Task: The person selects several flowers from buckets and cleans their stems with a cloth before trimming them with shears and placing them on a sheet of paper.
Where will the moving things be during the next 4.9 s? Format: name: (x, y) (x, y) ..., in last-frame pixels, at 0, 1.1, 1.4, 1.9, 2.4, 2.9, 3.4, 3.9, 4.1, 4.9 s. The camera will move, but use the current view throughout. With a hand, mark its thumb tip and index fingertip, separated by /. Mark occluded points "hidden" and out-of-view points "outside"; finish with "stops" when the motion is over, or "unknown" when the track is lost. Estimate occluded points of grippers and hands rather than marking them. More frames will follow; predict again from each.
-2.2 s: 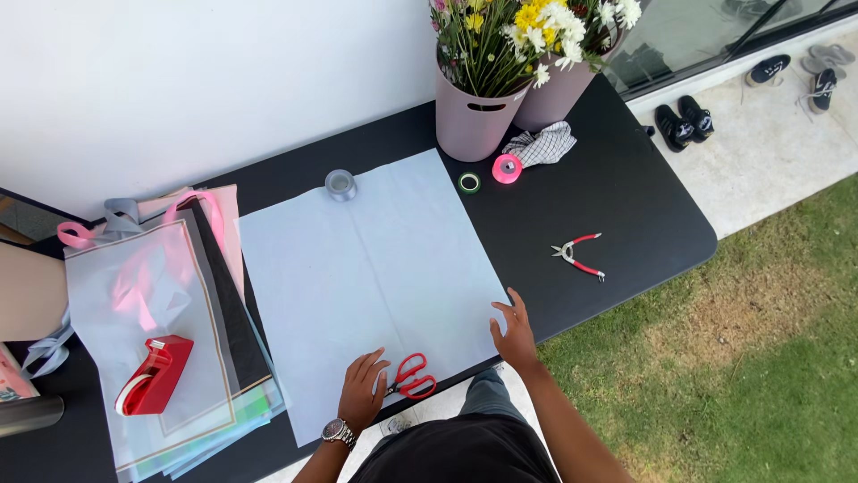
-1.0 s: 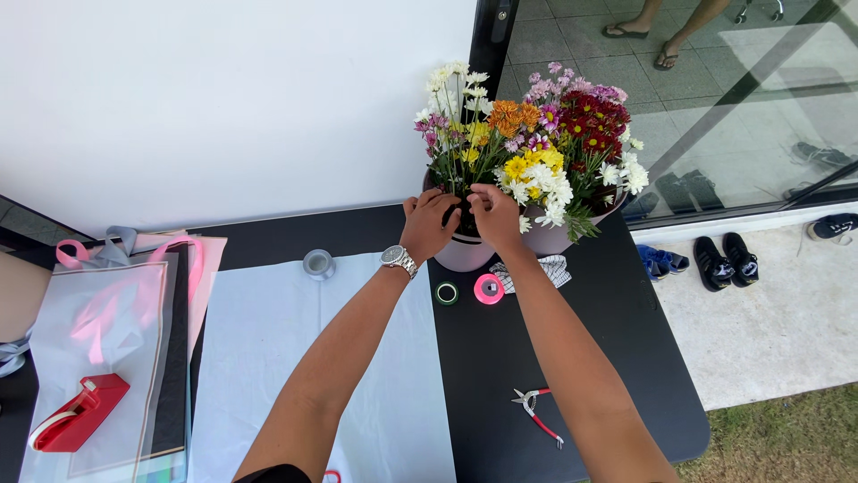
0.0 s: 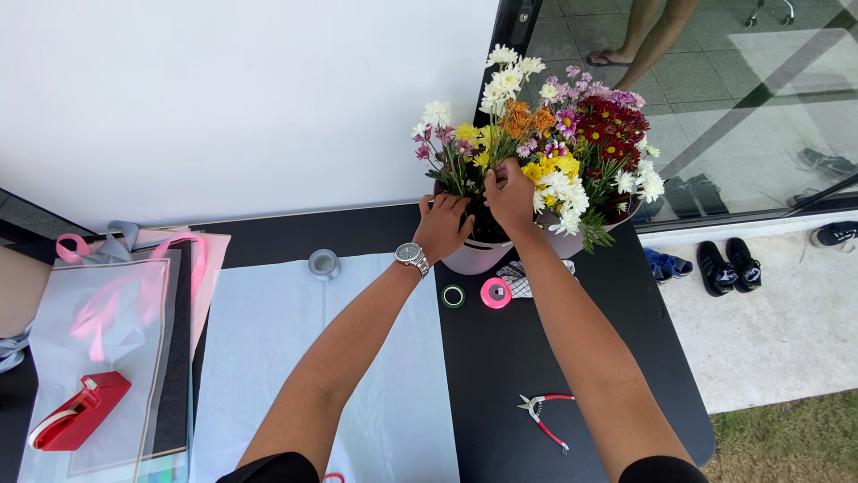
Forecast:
white chrysanthemum stem: (497, 145) (460, 179) (453, 184) (422, 187) (410, 196) (395, 219) (389, 247) (387, 252) (386, 255) (411, 307)
left hand: (473, 215)/(468, 199) (467, 189)/(469, 181) (461, 187)/(461, 174) (440, 191)/(442, 187) (434, 198)/(434, 194) (454, 223)/(454, 204) (440, 227)/(438, 220) (438, 228)/(434, 224) (437, 231)/(434, 227) (436, 290)/(444, 300)
right hand: (491, 172)/(493, 167) (476, 200)/(469, 193) (466, 209)/(462, 200) (474, 215)/(462, 205) (462, 213)/(460, 189) (467, 218)/(462, 210) (461, 240)/(478, 198) (469, 238)/(497, 201) (472, 243)/(489, 203) (489, 306)/(486, 296)

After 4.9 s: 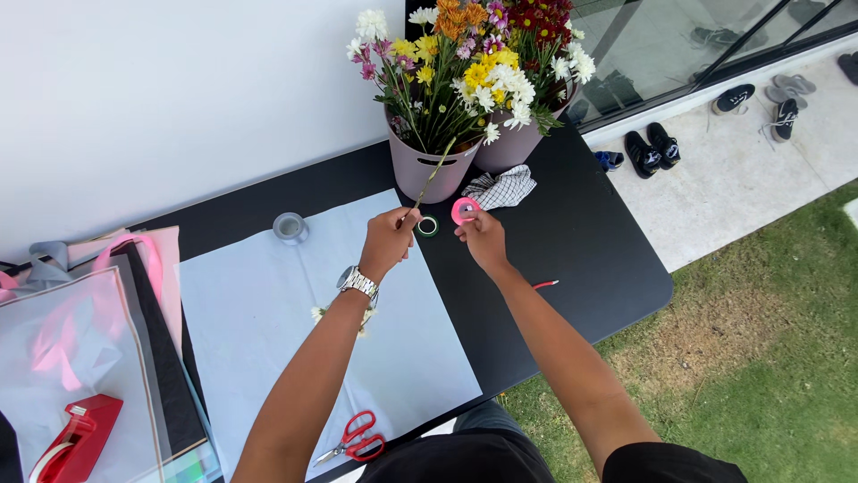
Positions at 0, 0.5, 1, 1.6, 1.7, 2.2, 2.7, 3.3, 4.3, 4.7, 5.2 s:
white chrysanthemum stem: (395, 231) (421, 330) (465, 298) (497, 298) (497, 295) (495, 304) (488, 309) (462, 336) (445, 352) stops
black-and-white checked cloth: (501, 188) (501, 190) (536, 252) (524, 260) (522, 260) (513, 267) (515, 270) (510, 218) (495, 196) stops
red-handled pruning shears: (539, 288) (539, 288) (539, 288) (539, 288) (539, 288) (539, 288) (539, 288) (539, 288) (535, 307) (523, 308) (526, 306)
left hand: (413, 213)/(423, 222) (433, 313)/(439, 316) (476, 282)/(483, 286) (502, 286)/(511, 294) (505, 285)/(513, 293) (505, 292)/(512, 305) (499, 297)/(500, 309) (471, 319)/(472, 334) (463, 329)/(465, 337) (463, 336)/(467, 345) (466, 338)/(470, 347)
right hand: (463, 223)/(458, 215) (509, 203)/(495, 190) (535, 252)/(535, 244) (546, 232)/(509, 244) (556, 239)/(517, 242) (550, 250)/(512, 248) (550, 246)/(514, 244) (533, 187)/(510, 196) (531, 321)/(517, 313) (511, 325)/(501, 308) (512, 325)/(510, 310)

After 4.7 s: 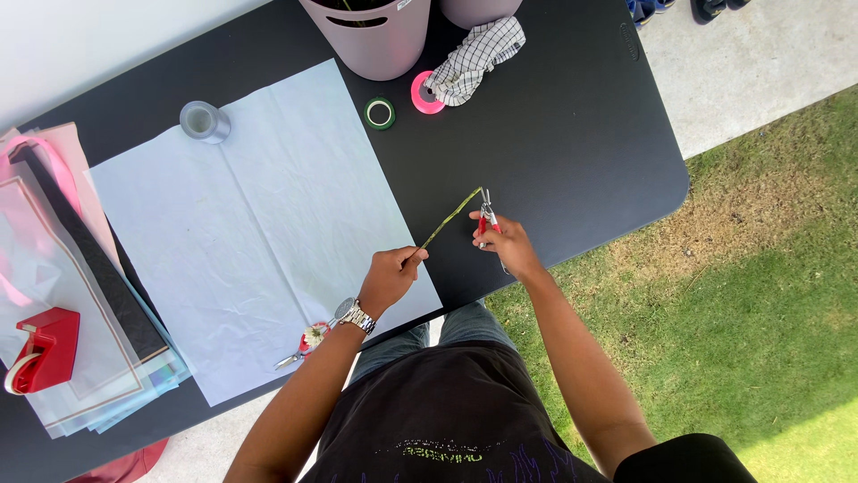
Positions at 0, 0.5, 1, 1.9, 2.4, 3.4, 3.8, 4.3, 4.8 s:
white chrysanthemum stem: (401, 271) (402, 272) (404, 273) (406, 272) (411, 269) (406, 253) (421, 250) (409, 236) (342, 221)
red-handled pruning shears: (489, 224) (492, 222) (493, 222) (492, 219) (490, 217) (506, 206) (519, 204) (517, 206) (525, 209)
left hand: (421, 252)/(426, 261) (424, 254)/(430, 263) (425, 254)/(429, 266) (428, 253)/(431, 268) (433, 251)/(438, 261) (432, 235)/(436, 245) (447, 232)/(444, 249) (446, 221)/(439, 229) (391, 242)/(382, 237)
right hand: (479, 238)/(472, 215) (480, 238)/(480, 219) (482, 237)/(488, 214) (483, 233)/(482, 225) (486, 234)/(486, 237) (502, 220)/(513, 212) (516, 221)/(533, 193) (502, 224)/(532, 187) (463, 216)/(458, 208)

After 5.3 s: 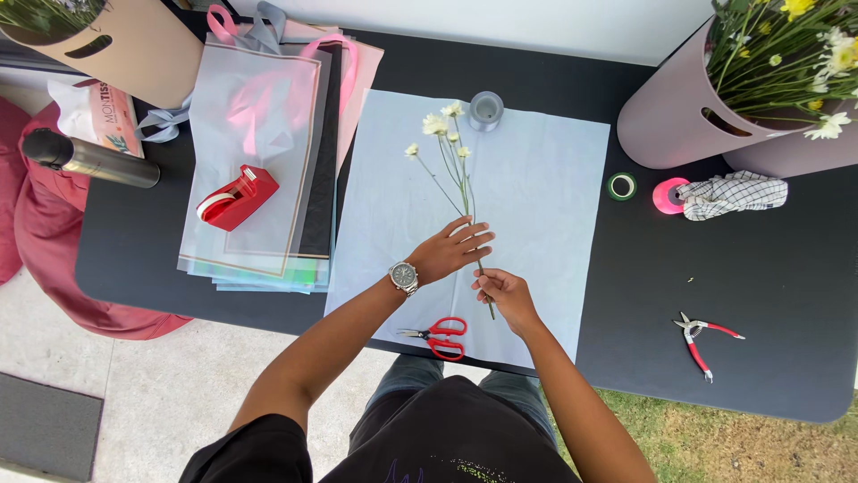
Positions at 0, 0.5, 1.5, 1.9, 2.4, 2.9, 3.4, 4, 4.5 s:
white chrysanthemum stem: (466, 217) (432, 174) (446, 161) (442, 159) (444, 160) stops
grey ribbon roll: (485, 110) (485, 110) (471, 93) (369, 97) stops
left hand: (474, 256)/(485, 248) (439, 204)/(438, 200) (443, 187)/(439, 189) (375, 277)/(380, 279) (365, 296)/(373, 297) (461, 280)/(464, 287) (521, 337)/(514, 347) (672, 288)/(670, 282) (768, 62)/(775, 52)
right hand: (479, 278)/(475, 272) (430, 230)/(436, 222) (466, 115)/(474, 109) (374, 118)/(376, 108) (418, 245)/(413, 240) (568, 374)/(562, 376) (579, 349)/(582, 366) (676, 277)/(670, 298) (806, 122)/(801, 110)

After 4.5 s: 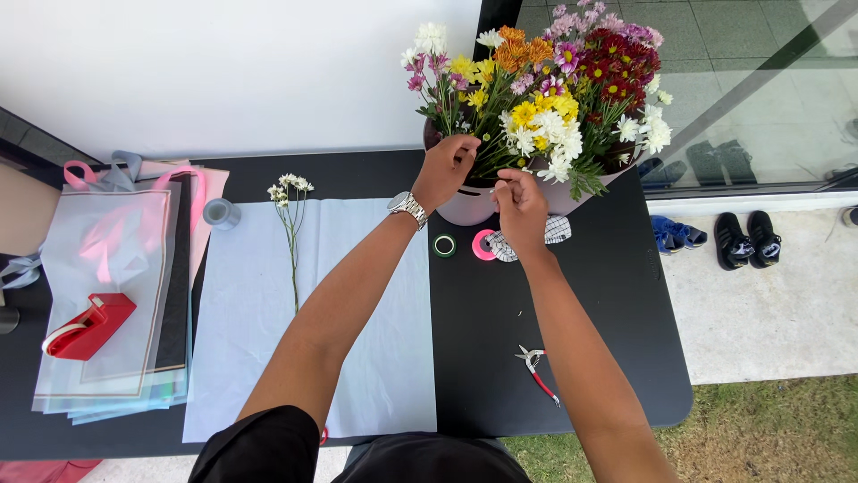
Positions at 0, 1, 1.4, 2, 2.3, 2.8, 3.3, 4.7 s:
orange chrysanthemum stem: (511, 72) (497, 111) (493, 82) (489, 72) (467, 144) (418, 105) (412, 101) (338, 155)
left hand: (472, 146)/(478, 138) (482, 134)/(480, 133) (486, 102)/(485, 94) (478, 105)/(480, 85) (464, 154)/(461, 154) (425, 110)/(429, 101) (419, 108)/(423, 102) (401, 160)/(401, 156)
right hand: (503, 183)/(499, 175) (488, 136)/(483, 135) (496, 91)/(493, 85) (481, 84)/(495, 80) (464, 147)/(469, 138) (514, 144)/(502, 135) (471, 156)/(462, 143) (463, 183)/(478, 141)

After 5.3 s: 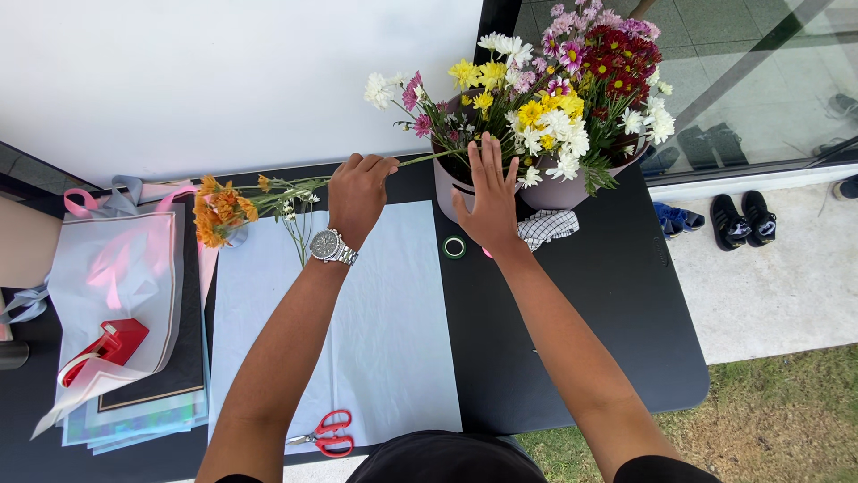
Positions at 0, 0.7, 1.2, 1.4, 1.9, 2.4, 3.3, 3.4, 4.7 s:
orange chrysanthemum stem: (342, 176) (397, 209) (413, 231) (414, 244) (418, 261) (428, 268) (430, 351) (433, 352) (467, 345)
black-and-white checked cloth: (547, 228) (547, 228) (547, 228) (547, 228) (547, 228) (547, 228) (547, 228) (573, 198) (607, 237)
left hand: (393, 168)/(394, 163) (416, 192)/(421, 190) (427, 214)/(435, 211) (424, 228)/(434, 224) (428, 250)/(436, 247) (439, 254)/(447, 249) (438, 339)/(447, 337) (442, 340)/(449, 337) (474, 335)/(483, 334)
right hand: (455, 189)/(471, 141) (507, 160)/(490, 152) (510, 152)/(488, 143) (495, 169)/(511, 140) (495, 192)/(502, 163) (537, 172)/(487, 161) (549, 265)/(562, 246) (523, 243)/(537, 218) (518, 265)/(525, 247)

